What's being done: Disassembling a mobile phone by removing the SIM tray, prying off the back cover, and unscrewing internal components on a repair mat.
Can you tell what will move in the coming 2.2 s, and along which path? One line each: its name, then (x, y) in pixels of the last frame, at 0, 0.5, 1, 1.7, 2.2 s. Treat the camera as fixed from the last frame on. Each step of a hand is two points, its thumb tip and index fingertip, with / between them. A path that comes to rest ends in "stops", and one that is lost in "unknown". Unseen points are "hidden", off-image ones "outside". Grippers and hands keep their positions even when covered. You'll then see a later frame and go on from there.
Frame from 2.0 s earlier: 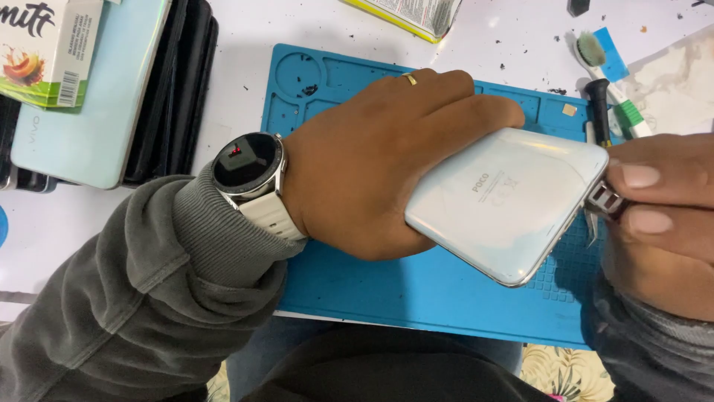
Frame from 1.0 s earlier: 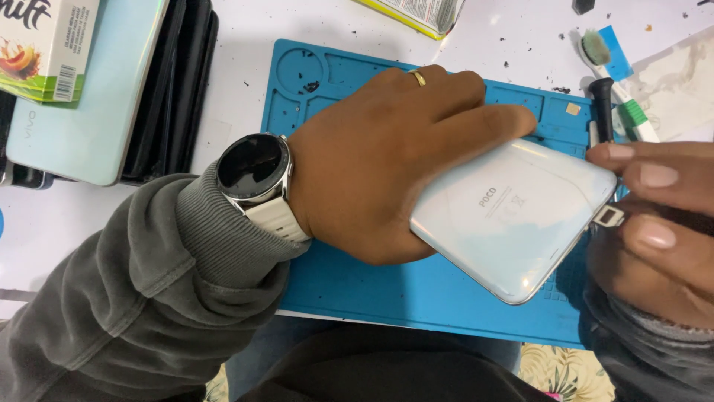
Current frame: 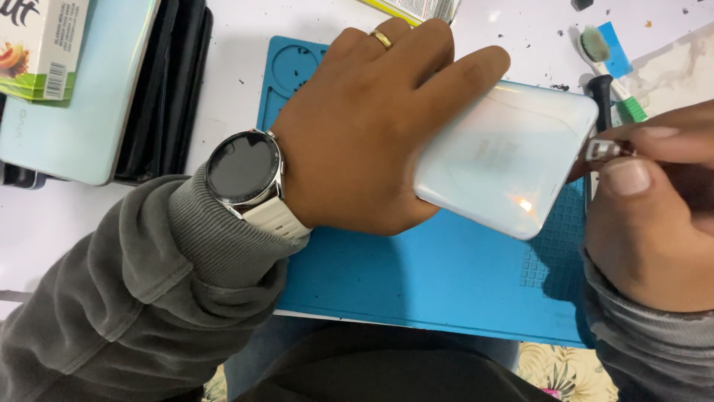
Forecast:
left hand: (448, 185)/(500, 65) (443, 182)/(500, 65) (453, 184)/(509, 77) (448, 171)/(504, 85) (459, 179)/(508, 73)
right hand: (619, 154)/(643, 132) (591, 156)/(602, 109) (598, 158)/(594, 118) (537, 171)/(505, 170) (541, 155)/(504, 145)

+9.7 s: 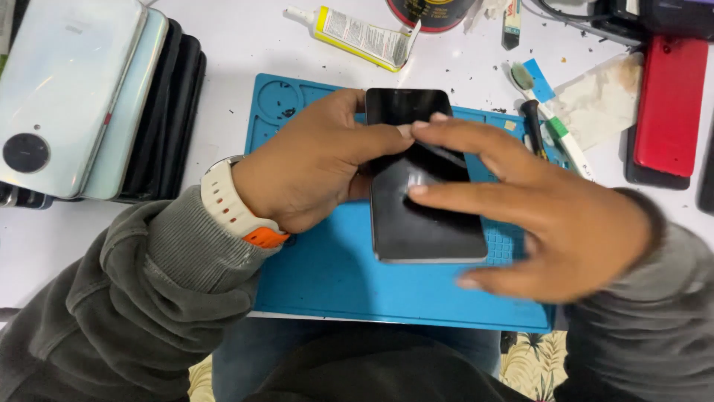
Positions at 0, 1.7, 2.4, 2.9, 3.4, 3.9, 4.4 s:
black-screen phone with silver frame: (422, 175) (367, 101) (382, 113) (359, 92) (360, 98) (374, 104) (392, 98)
curved metal tweezers: hidden (525, 190) (466, 170) (444, 187) stops
Yaxun flat pry tool: (512, 17) (512, 17) (512, 17) (512, 17) (527, 32) (587, 64) (522, 133)
left hand: (418, 128)/(422, 108) (392, 76)/(378, 75) (400, 108)/(373, 78) (379, 82)/(353, 64) (377, 87)/(351, 71) (389, 99)/(366, 69) (400, 106)/(406, 68)
right hand: (470, 265)/(427, 189) (516, 148)/(538, 160) (461, 159)/(462, 164) (501, 80)/(521, 25) (542, 55)/(551, 31) (552, 97)/(562, 81) (496, 158)/(497, 141)

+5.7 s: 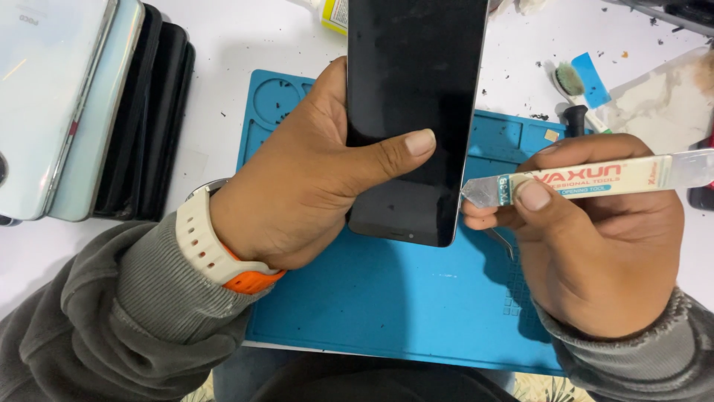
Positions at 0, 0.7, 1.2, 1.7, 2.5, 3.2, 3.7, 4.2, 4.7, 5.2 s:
black-screen phone with silver frame: (413, 112) (410, 109) (411, 108) (409, 105) (411, 119) (410, 122) (411, 119) (414, 131) (421, 134) (419, 139)
Yaxun flat pry tool: (589, 179) (592, 178) (592, 179) (589, 178) (590, 195) (596, 180) (594, 173) (584, 217) (575, 172) (571, 178)
left hand: (424, 140)/(419, 73) (422, 140)/(416, 72) (424, 138)/(418, 68) (424, 135)/(413, 68) (432, 152)/(425, 61) (426, 148)/(428, 69) (429, 146)/(431, 61) (437, 155)/(433, 83) (432, 155)/(441, 88) (430, 157)/(435, 97)
right hand: (527, 182)/(536, 162) (524, 178)/(531, 165) (526, 180)/(534, 166) (520, 177)/(530, 166) (488, 180)/(519, 178) (503, 183)/(521, 170) (489, 184)/(506, 179) (482, 187)/(507, 187) (483, 206)/(524, 201) (484, 203)/(530, 203)

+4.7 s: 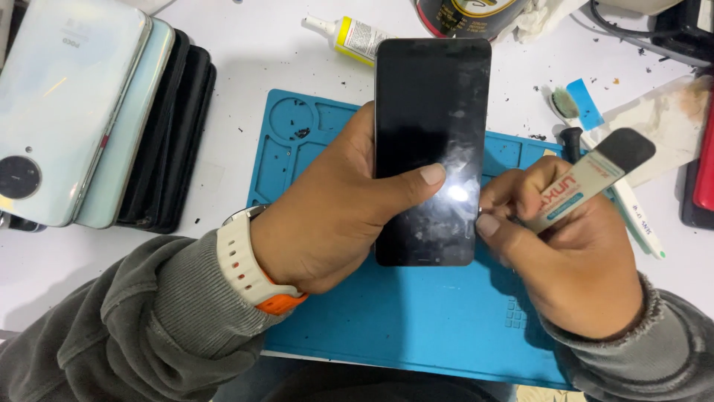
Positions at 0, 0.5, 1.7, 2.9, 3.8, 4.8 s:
black-screen phone with silver frame: (430, 153) (428, 158) (404, 142) (437, 150) (437, 151) (451, 198)
Yaxun flat pry tool: (571, 190) (568, 195) (509, 176) stops
left hand: (441, 172)/(448, 112) (439, 174)/(442, 119) (422, 130)/(418, 116) (440, 164)/(443, 105) (443, 169)/(440, 105) (461, 218)/(463, 132)
right hand: (485, 220)/(524, 215) (486, 217)/(530, 218) (500, 188)/(517, 163) (481, 227)/(473, 190) (472, 230)/(469, 194) (522, 199)/(547, 113)

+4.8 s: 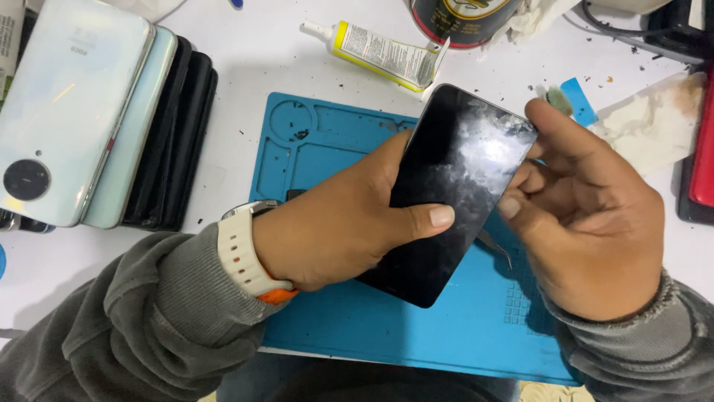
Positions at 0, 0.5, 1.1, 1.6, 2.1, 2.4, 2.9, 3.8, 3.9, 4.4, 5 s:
black-screen phone with silver frame: (446, 195) (439, 231) (424, 285) (409, 311) (470, 96) (434, 126) (423, 167) (457, 163) (461, 168) (468, 178) (461, 194)
left hand: (454, 213)/(458, 131) (448, 236)/(476, 161) (433, 289)/(473, 250) (425, 321)/(477, 291) (350, 62)/(401, 53) (364, 84)/(368, 74) (385, 86)/(422, 81) (464, 254)/(433, 83) (468, 272)/(437, 85) (458, 275)/(448, 90) (442, 272)/(468, 116)
right hand: (517, 196)/(539, 112) (539, 168)/(509, 152) (542, 263)/(475, 203) (519, 287)/(470, 241) (565, 162)/(574, 93) (550, 152)/(525, 132) (494, 258)/(443, 213) (475, 215)/(472, 147) (483, 210)/(479, 161) (530, 185)/(540, 112) (576, 184)/(549, 206)

